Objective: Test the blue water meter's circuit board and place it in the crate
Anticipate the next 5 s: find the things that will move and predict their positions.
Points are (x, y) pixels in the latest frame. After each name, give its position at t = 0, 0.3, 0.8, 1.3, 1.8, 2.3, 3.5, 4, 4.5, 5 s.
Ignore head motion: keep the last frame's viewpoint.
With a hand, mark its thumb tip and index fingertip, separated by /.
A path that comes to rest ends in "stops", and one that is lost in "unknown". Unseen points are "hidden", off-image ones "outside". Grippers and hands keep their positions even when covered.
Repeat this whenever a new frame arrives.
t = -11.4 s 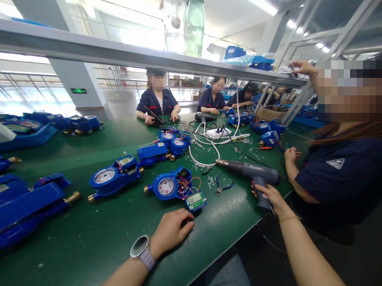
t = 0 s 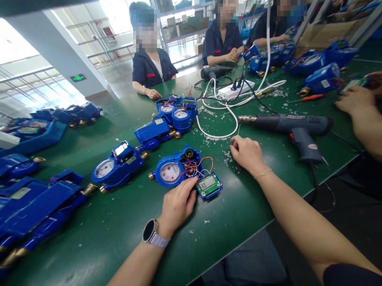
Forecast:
blue water meter: (175, 169) (175, 169) (175, 169) (175, 169) (175, 169) (175, 169) (182, 187) (176, 196) stops
green circuit board with LCD in blue holder: (209, 185) (209, 185) (209, 185) (209, 185) (210, 183) (208, 189) (217, 213) (214, 219) (214, 206) (211, 217)
green-handled screwdriver: (237, 136) (230, 143) (240, 135) (246, 167) (232, 170) (225, 174) (238, 187) (244, 193) (232, 183) (226, 194)
left hand: (193, 191)/(198, 179) (191, 190)/(196, 179) (191, 188)/(195, 185) (193, 184)/(195, 183) (195, 183)/(197, 182) (194, 201)/(196, 199) (180, 205)/(170, 181) (184, 231)/(188, 227) (193, 222)/(194, 213) (203, 229)/(206, 214)
right hand: (231, 146)/(230, 143) (224, 146)/(229, 141) (242, 143)/(240, 142) (241, 186)/(237, 174) (208, 194)/(215, 175) (209, 197)/(213, 179) (230, 203)/(227, 192) (211, 227)/(227, 196) (209, 210)/(218, 188) (216, 220)/(218, 195)

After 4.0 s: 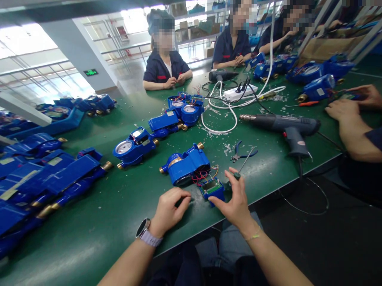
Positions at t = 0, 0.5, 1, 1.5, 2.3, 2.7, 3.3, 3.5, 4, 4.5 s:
blue water meter: (187, 166) (187, 166) (187, 166) (187, 166) (191, 167) (191, 156) (192, 158) (189, 161) stops
green circuit board with LCD in blue holder: (213, 190) (212, 182) (207, 188) (200, 196) (197, 197) (204, 186) (212, 184) (212, 186) (205, 191) (203, 191)
green-handled screwdriver: (239, 172) (228, 166) (221, 174) (219, 181) (219, 173) (223, 166) (232, 168) (230, 169) (226, 174) (229, 198)
left hand: (188, 197)/(191, 195) (195, 192)/(196, 187) (204, 192)/(206, 188) (202, 205)/(203, 193) (194, 185)/(191, 163) (193, 163)/(182, 144) (192, 170)/(185, 157) (201, 195)/(198, 197) (208, 202)/(200, 184) (207, 205)/(197, 185)
right hand: (210, 194)/(225, 171) (209, 184)/(217, 167) (214, 189)/(217, 173) (209, 201)/(212, 180) (203, 195)/(211, 168) (209, 183)/(216, 162) (219, 181)/(226, 164) (219, 183)/(226, 165) (218, 189)/(219, 174) (233, 204)/(225, 195)

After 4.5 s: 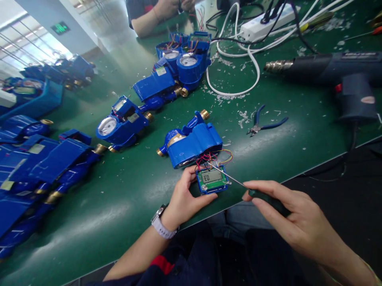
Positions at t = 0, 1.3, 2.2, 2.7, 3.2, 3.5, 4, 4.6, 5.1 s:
green circuit board with LCD in blue holder: (211, 180) (214, 178) (213, 190) (213, 189) (211, 193) stops
green-handled screwdriver: (249, 190) (232, 177) (246, 211) (239, 212) (231, 212) (230, 216) (229, 214) (227, 211) (226, 209)
left hand: (217, 194)/(204, 169) (219, 195)/(226, 163) (217, 217)/(227, 177) (217, 207)/(216, 184) (215, 213)/(211, 188) (217, 211)/(211, 189) (217, 211)/(210, 195) (216, 207)/(208, 191) (215, 209)/(210, 189)
right hand: (255, 198)/(243, 186) (224, 189)/(231, 180) (273, 226)/(251, 211) unknown

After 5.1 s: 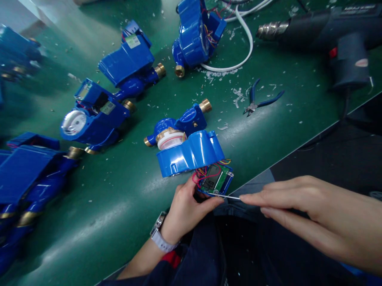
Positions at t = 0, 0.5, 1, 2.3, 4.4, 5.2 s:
green circuit board with LCD in blue holder: (216, 181) (215, 182) (215, 177) (225, 180) (222, 184) (221, 185)
green-handled screwdriver: (238, 199) (236, 204) (234, 207) hidden hidden (258, 179)
left hand: (221, 197)/(214, 178) (223, 195)/(215, 179) (220, 193)/(211, 175) (236, 209)/(228, 162) (239, 207)/(230, 168) (235, 209)/(225, 168)
right hand: (272, 199)/(241, 201) (282, 223)/(238, 205) (277, 233)/(240, 212) (256, 203)/(217, 196) (272, 222)/(224, 201) (259, 183)/(243, 165)

